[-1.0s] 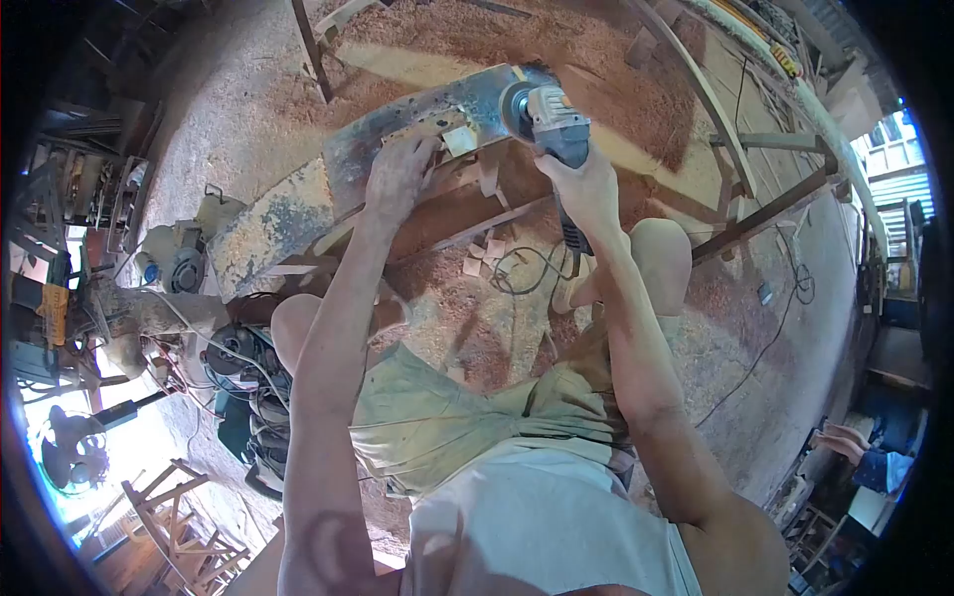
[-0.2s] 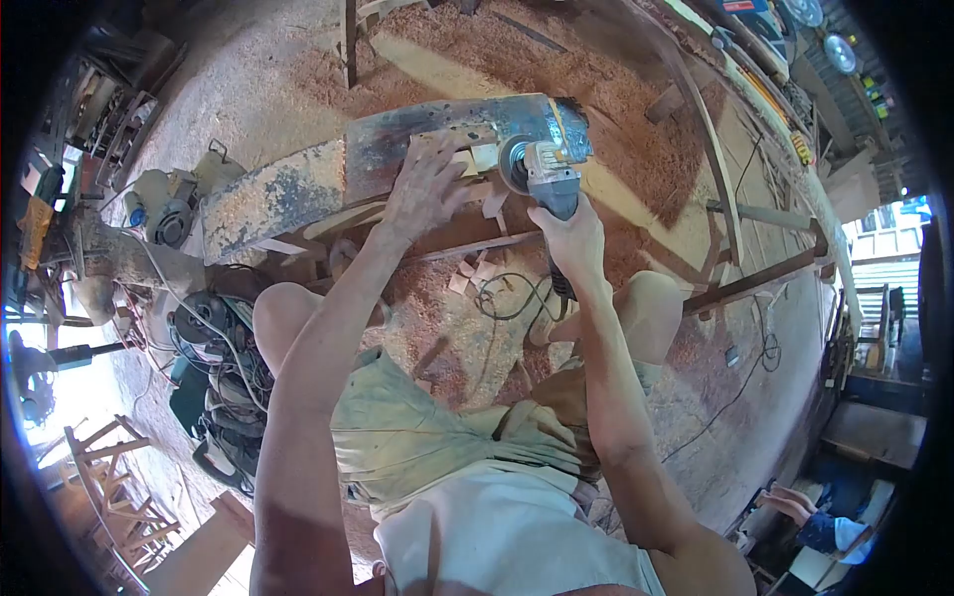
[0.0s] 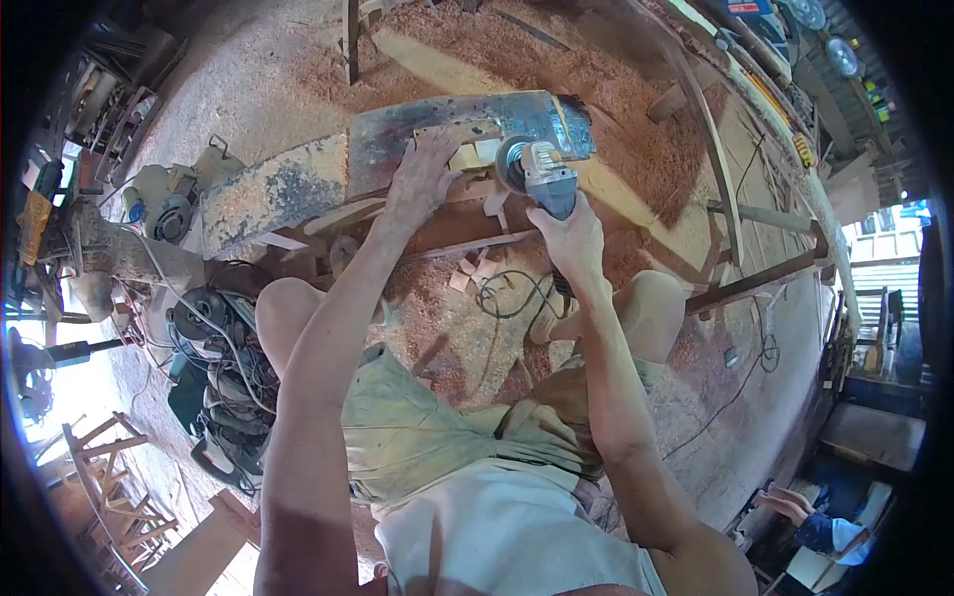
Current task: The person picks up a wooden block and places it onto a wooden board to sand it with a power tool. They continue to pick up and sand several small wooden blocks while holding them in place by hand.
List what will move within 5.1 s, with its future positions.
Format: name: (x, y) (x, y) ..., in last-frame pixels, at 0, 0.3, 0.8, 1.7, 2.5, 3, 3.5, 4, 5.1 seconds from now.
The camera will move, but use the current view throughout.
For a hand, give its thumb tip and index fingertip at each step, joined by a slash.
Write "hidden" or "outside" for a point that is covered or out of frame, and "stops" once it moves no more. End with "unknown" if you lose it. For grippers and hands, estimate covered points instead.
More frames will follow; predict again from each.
angle grinder: (546, 177) (523, 182) (505, 186) (494, 185) (492, 185) (505, 179) (503, 183) (526, 178) (478, 196)
left hand: (459, 174)/(456, 144) (443, 149)/(437, 121) (449, 146)/(442, 120) (450, 147)/(440, 121) (450, 146)/(440, 122) (449, 148)/(442, 122) (449, 146)/(444, 123) (449, 143)/(441, 117) (503, 281)/(494, 263)
right hand: (534, 211)/(561, 200) (518, 217)/(546, 205) (503, 224)/(531, 208) (497, 224)/(525, 194) (492, 222)/(525, 195) (501, 215)/(532, 196) (502, 224)/(533, 195) (519, 213)/(554, 189) (504, 223)/(478, 227)

